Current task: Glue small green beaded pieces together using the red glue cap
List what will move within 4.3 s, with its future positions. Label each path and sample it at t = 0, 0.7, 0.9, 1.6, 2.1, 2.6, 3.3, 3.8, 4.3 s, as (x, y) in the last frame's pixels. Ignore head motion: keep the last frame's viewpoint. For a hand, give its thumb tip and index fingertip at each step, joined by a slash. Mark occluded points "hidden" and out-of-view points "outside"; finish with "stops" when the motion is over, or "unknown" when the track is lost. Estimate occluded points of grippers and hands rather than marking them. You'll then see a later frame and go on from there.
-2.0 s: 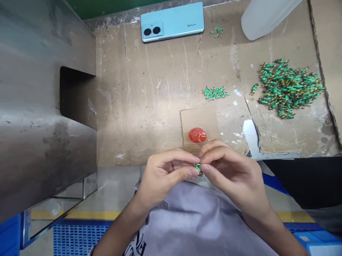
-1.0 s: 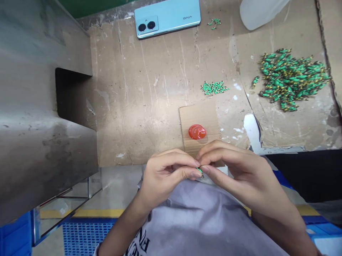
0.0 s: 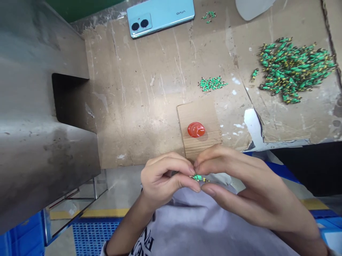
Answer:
green and gold beaded pieces: (198, 178) (199, 178) (199, 179) (196, 179) (196, 180) (198, 180) (203, 179) (206, 179) (203, 173)
left hand: (210, 188)/(195, 178) (211, 193)/(197, 182) (208, 192)/(196, 182) (199, 180)/(197, 184) (206, 188)/(192, 184) (211, 190)/(193, 183) (216, 191)/(203, 179) (205, 183)/(209, 178) (201, 176)/(202, 177)
right hand: (200, 185)/(198, 182) (203, 181)/(200, 186) (203, 181)/(198, 188) (199, 179)/(198, 191) (200, 177)/(199, 187) (202, 179)/(201, 187) (209, 178)/(204, 188) (212, 180)/(208, 189) (211, 175)/(206, 186)

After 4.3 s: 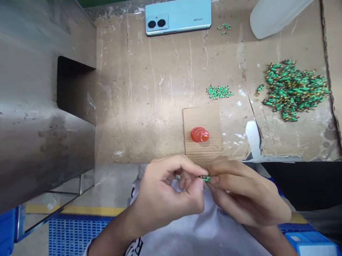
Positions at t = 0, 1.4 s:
green and gold beaded pieces: (206, 178) (208, 185)
left hand: (203, 181)/(205, 182) (214, 195)/(198, 195)
right hand: (213, 181)/(209, 192) (206, 189)/(208, 189)

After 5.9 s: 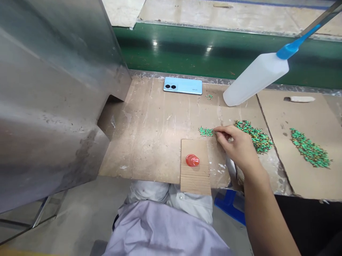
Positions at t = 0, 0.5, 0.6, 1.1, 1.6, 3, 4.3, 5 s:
green and gold beaded pieces: hidden hidden (135, 213) (174, 184) (180, 185) (178, 181) (179, 185) (180, 185)
small green beaded piece: hidden hidden hidden (212, 134) (210, 179) (209, 168) (195, 192) (195, 191)
right hand: (217, 134)/(213, 133) (217, 140)/(218, 138) (218, 143)/(221, 142) (214, 135)/(212, 133) (209, 181)/(212, 182) (207, 171)/(208, 173) (195, 193)/(199, 197) (195, 191)/(197, 199)

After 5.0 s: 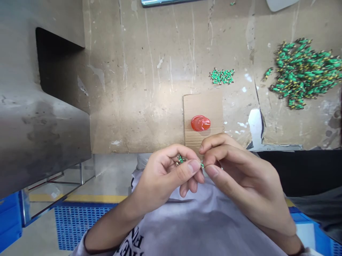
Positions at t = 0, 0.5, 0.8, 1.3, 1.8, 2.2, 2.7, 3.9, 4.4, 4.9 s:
green and gold beaded pieces: (181, 160) (179, 159) (179, 159) (174, 155) (140, 149) (142, 147) (167, 146) (181, 152) (189, 158) (186, 149)
small green beaded piece: (203, 166) (201, 165) (200, 166) (239, 132) hidden hidden hidden hidden hidden hidden
small green beaded piece: hidden hidden hidden hidden hidden hidden (228, 81) (203, 149) (210, 157) (214, 124)
left hand: (202, 161)/(197, 169) (200, 157)/(197, 168) (200, 159)/(197, 167) (194, 151)/(192, 159) (150, 143)/(148, 143) (149, 140)/(155, 140) (170, 140)/(173, 142) (199, 152)/(204, 150) (206, 156)/(208, 162) (198, 146)/(196, 144)
right hand: (202, 165)/(206, 174) (199, 166)/(206, 173) (200, 166)/(205, 172) (241, 128)/(246, 134) (221, 5)/(229, 12) (234, 56)/(233, 60) (228, 80)/(229, 87) (220, 165)/(205, 158) (212, 154)/(210, 159) (217, 125)/(217, 127)

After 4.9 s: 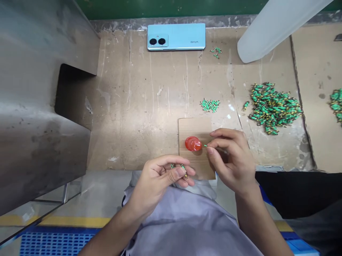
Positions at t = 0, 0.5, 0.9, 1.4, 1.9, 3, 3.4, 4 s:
green and gold beaded pieces: (180, 169) (181, 168) (180, 168) (179, 168) (177, 166) (188, 176) (186, 175) (189, 179)
small green beaded piece: (205, 146) (204, 146) (203, 145) (203, 145) (218, 145) (204, 176) (201, 173) (196, 178)
left hand: (191, 167)/(190, 165) (192, 170)/(189, 167) (192, 169)/(189, 164) (192, 169)/(189, 165) (190, 171)/(188, 167) (195, 178)/(195, 171) (194, 177)/(189, 167) (199, 182)/(193, 177)
right hand: (208, 147)/(208, 149) (206, 147)/(205, 149) (205, 146)/(204, 149) (205, 147)/(204, 148) (221, 147)/(220, 147) (204, 176)/(204, 182) (202, 173)/(202, 179) (196, 176)/(199, 184)

